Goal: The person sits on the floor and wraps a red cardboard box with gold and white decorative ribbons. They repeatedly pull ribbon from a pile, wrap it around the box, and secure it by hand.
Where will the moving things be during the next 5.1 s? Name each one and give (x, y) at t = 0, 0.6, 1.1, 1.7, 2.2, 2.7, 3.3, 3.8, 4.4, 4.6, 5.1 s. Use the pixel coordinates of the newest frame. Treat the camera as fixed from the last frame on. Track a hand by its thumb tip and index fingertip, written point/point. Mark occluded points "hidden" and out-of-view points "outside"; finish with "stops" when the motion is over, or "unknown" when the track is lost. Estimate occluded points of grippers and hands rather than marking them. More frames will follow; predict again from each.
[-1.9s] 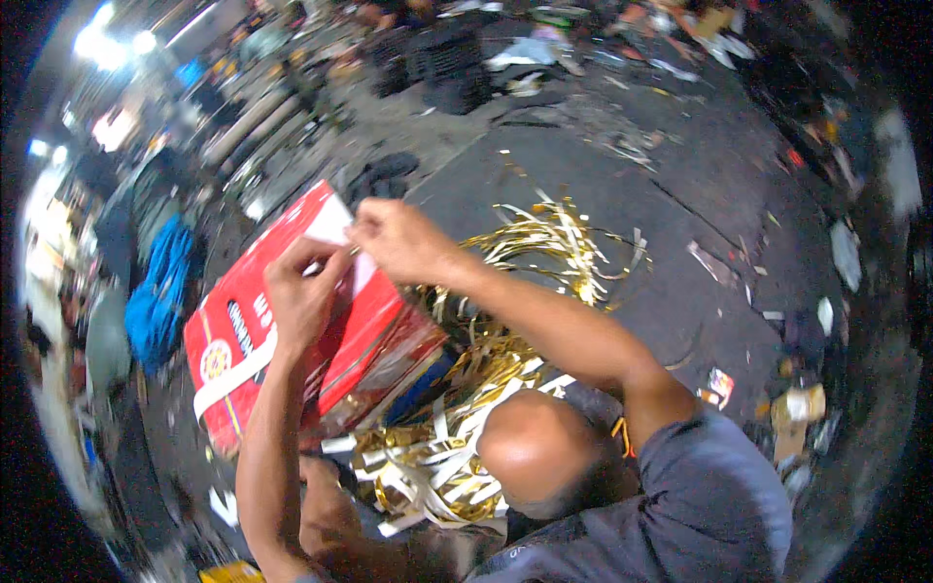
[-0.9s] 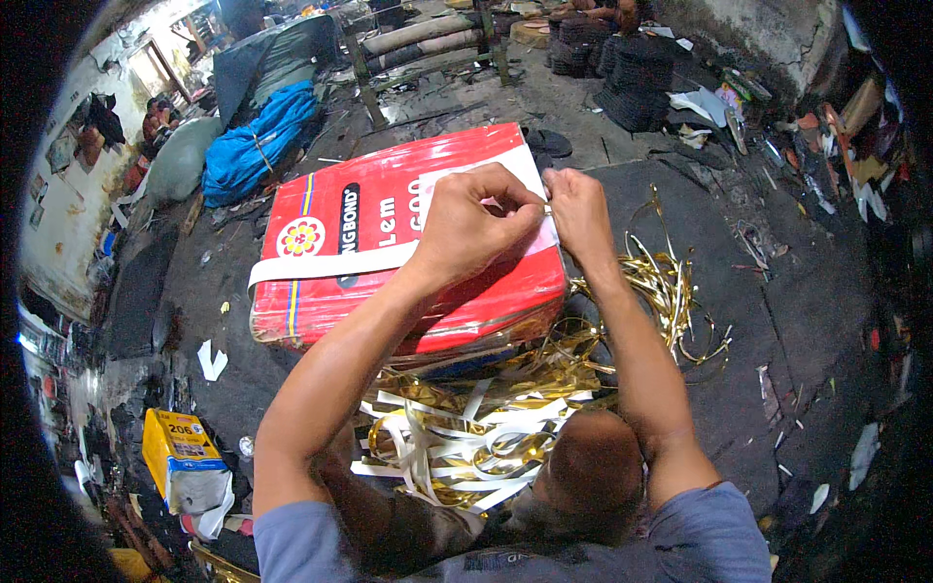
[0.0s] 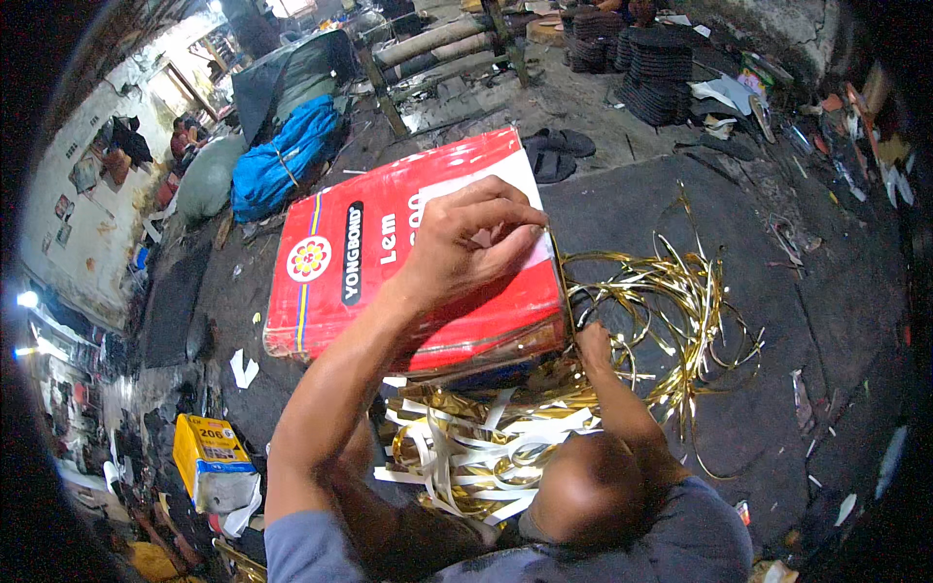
white and gold ribbon strip: (561, 277) (621, 314) hidden hidden hidden hidden hidden hidden hidden hidden hidden
white and gold ribbon strip: hidden hidden hidden (456, 398) (369, 274) (368, 270) (371, 267) (373, 262) (378, 266) (382, 262) (416, 261)
left hand: (526, 228)/(533, 221) (539, 244)/(546, 212) (521, 418)/(505, 415) (410, 388)/(400, 381) (505, 227)/(494, 192) (521, 238)/(520, 229) (520, 227)/(519, 223) (523, 220)/(525, 214) (538, 213)/(537, 216) (541, 212)/(540, 213) (544, 215)/(546, 211)
right hand: (583, 331)/(584, 331) (627, 327)/(636, 332) (648, 348)/(650, 347) (588, 391)/(588, 381) (516, 220)/(521, 197) (544, 239)/(544, 220) (551, 215)/(558, 199) (551, 193)/(568, 212) (581, 152)/(574, 201) (544, 147)/(572, 166) (565, 209)/(564, 229)

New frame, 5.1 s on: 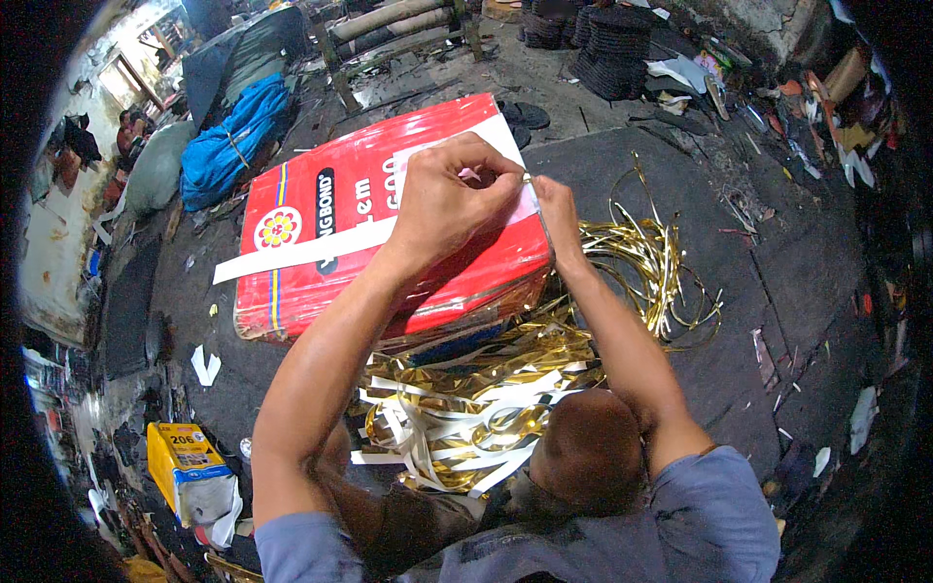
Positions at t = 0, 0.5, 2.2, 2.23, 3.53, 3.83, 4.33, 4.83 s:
white and gold ribbon strip: (379, 233) (526, 202) (626, 295) (624, 296) hidden hidden hidden hidden
white and gold ribbon strip: hidden hidden hidden hidden (495, 383) (381, 321) (330, 257) (328, 246)
left hand: (511, 177)/(512, 175) (506, 180)/(508, 179) (569, 298)/(571, 275) (567, 342)/(573, 317) (495, 386)/(481, 386) (306, 335)/(300, 344) (477, 201)/(468, 170) (491, 200)/(492, 187)
right hand: (522, 177)/(521, 197) (531, 263)/(528, 273) (625, 300)/(631, 304) (624, 301)/(630, 305) (508, 383)/(509, 374) (579, 290)/(577, 288) (499, 188)/(501, 167) (518, 198)/(517, 183)

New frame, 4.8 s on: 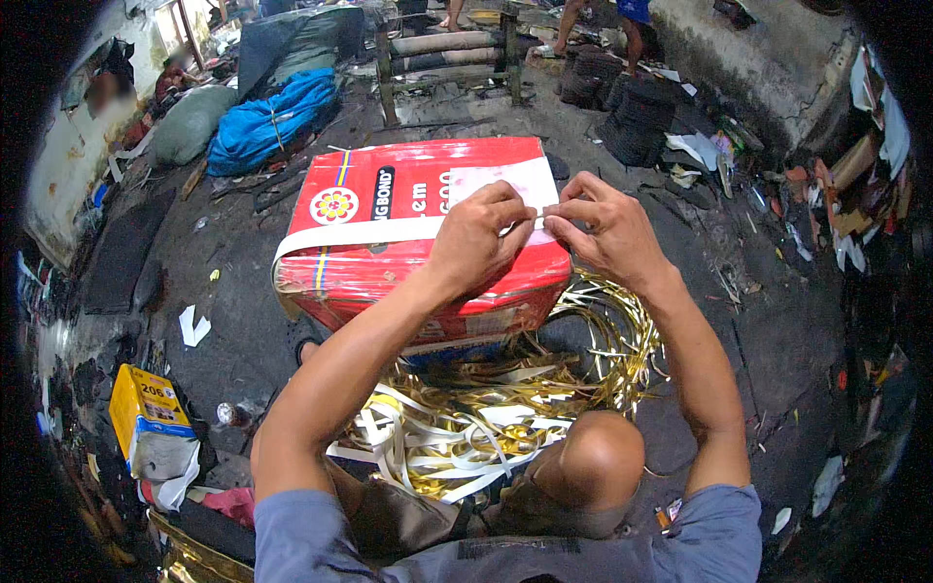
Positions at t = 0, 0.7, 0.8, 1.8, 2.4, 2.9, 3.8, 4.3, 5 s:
white and gold ribbon strip: (382, 230) (383, 227) (385, 227) (392, 231) (386, 232) (392, 234) (526, 244) (531, 266) (541, 270)
left hand: (529, 226)/(531, 215) (532, 223)/(530, 213) (533, 224)/(531, 215) (542, 211)/(534, 212) (548, 209)/(546, 211) (541, 213)/(539, 212) (531, 212)/(531, 212) (539, 211)/(539, 209) (534, 219)/(551, 208)
right hand: (552, 228)/(552, 216) (553, 222)/(553, 210) (554, 219)/(553, 208) (553, 195)/(557, 221) (587, 187)/(565, 218) (548, 188)/(549, 203) (530, 296)/(530, 304) (537, 326)/(545, 331) (565, 335)/(570, 335)

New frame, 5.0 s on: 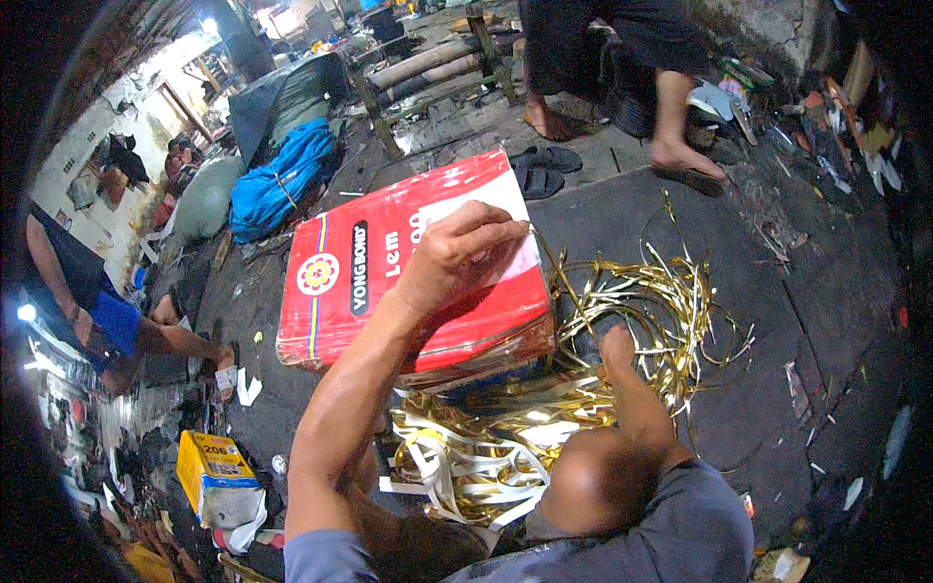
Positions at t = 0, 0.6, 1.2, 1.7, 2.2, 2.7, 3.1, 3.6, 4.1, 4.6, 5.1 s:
white and gold ribbon strip: (561, 280) (665, 310) hidden hidden hidden hidden hidden hidden hidden hidden hidden
white and gold ribbon strip: hidden hidden hidden (473, 424) (352, 323) (365, 281) (368, 287) (367, 273) (373, 271) (379, 279) (379, 276)
left hand: (515, 243)/(528, 227) (551, 263)/(552, 200) (507, 453)/(529, 422) (500, 458)/(492, 416) (311, 345)/(315, 354) (497, 241)/(488, 209) (503, 248)/(501, 242) (506, 247)/(503, 242) (505, 239)/(501, 237) (530, 231)/(528, 229) (524, 229)/(523, 233)
right hand: (610, 337)/(616, 335) (695, 331)/(698, 339) (551, 421)/(546, 410) (510, 398)/(505, 378) (527, 238)/(531, 236) (496, 244)/(499, 215) (521, 250)/(523, 234) (527, 249)/(526, 230) (527, 227)/(530, 223) (552, 205)/(560, 225) (539, 160)/(551, 201)

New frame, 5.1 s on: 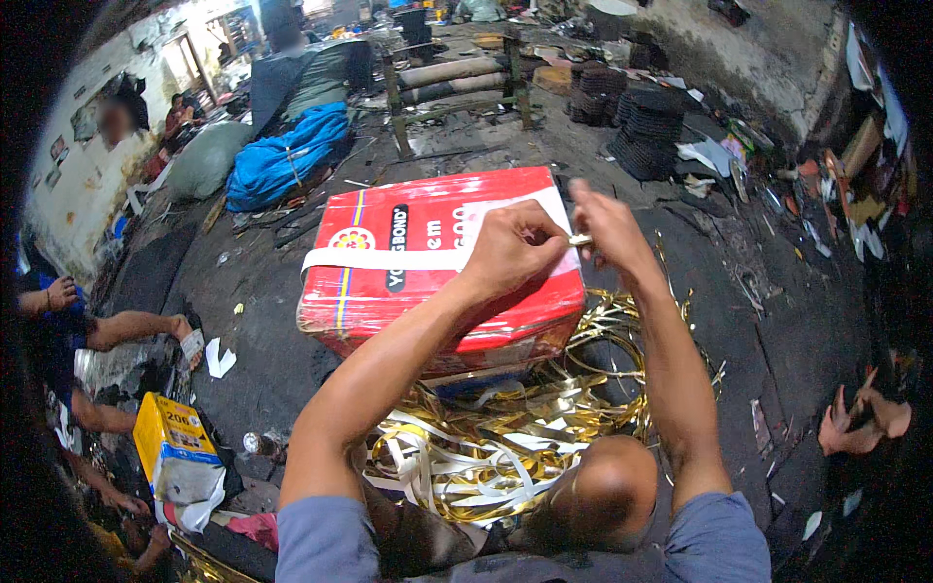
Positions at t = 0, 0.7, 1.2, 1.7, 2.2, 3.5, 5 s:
white and gold ribbon strip: (408, 261) (427, 267) (559, 286) (558, 303) (566, 306) hidden hidden
white and gold ribbon strip: hidden hidden hidden hidden hidden (523, 387) (393, 267)
left hand: (555, 240)/(552, 244) (555, 240)/(553, 241) (552, 240)/(549, 244) (555, 241)/(560, 237) (541, 252)/(557, 239) (549, 418)/(540, 347) (520, 251)/(520, 244)
right hand: (575, 184)/(575, 222) (554, 258)/(551, 270) (559, 342)/(558, 344) (576, 362)/(580, 364) (590, 360)/(594, 362) (511, 415)/(503, 401) (540, 253)/(546, 242)

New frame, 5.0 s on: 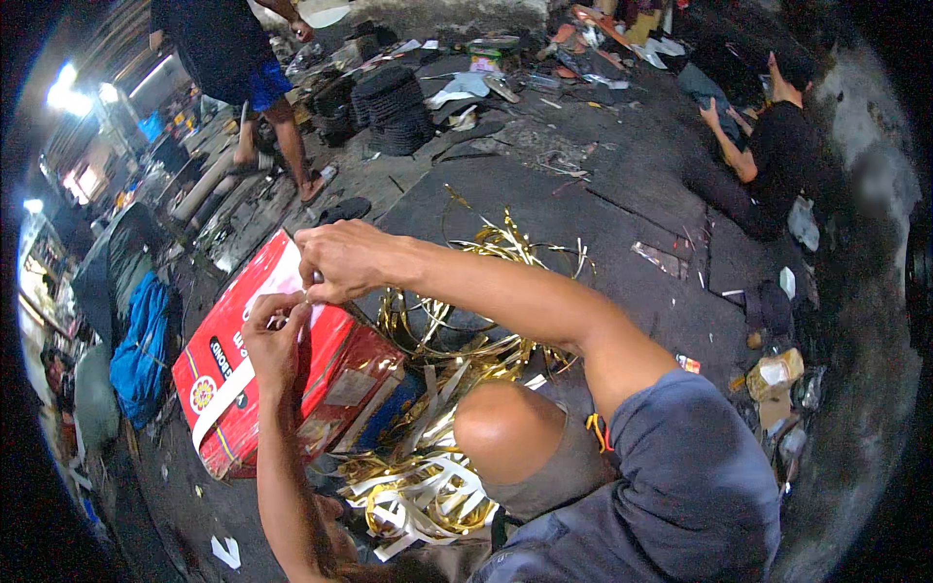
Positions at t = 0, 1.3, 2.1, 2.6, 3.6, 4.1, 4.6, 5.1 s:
white and gold ribbon strip: (230, 391) (231, 405) (255, 387) (361, 297) (408, 310) (464, 296) hidden hidden
left hand: (303, 307)/(300, 301) (299, 290)/(296, 295) (315, 284)/(315, 286) (314, 285)/(315, 285) (322, 293)/(325, 277) (344, 301)/(328, 256) (426, 414)/(418, 389) (386, 430)/(391, 428)
right hand: (313, 299)/(315, 285) (310, 272)/(314, 281) (329, 253)/(340, 262) (407, 326)/(411, 330) (459, 328)/(463, 328) (493, 295)/(505, 292) (458, 435)/(453, 427) (401, 342)/(386, 316)

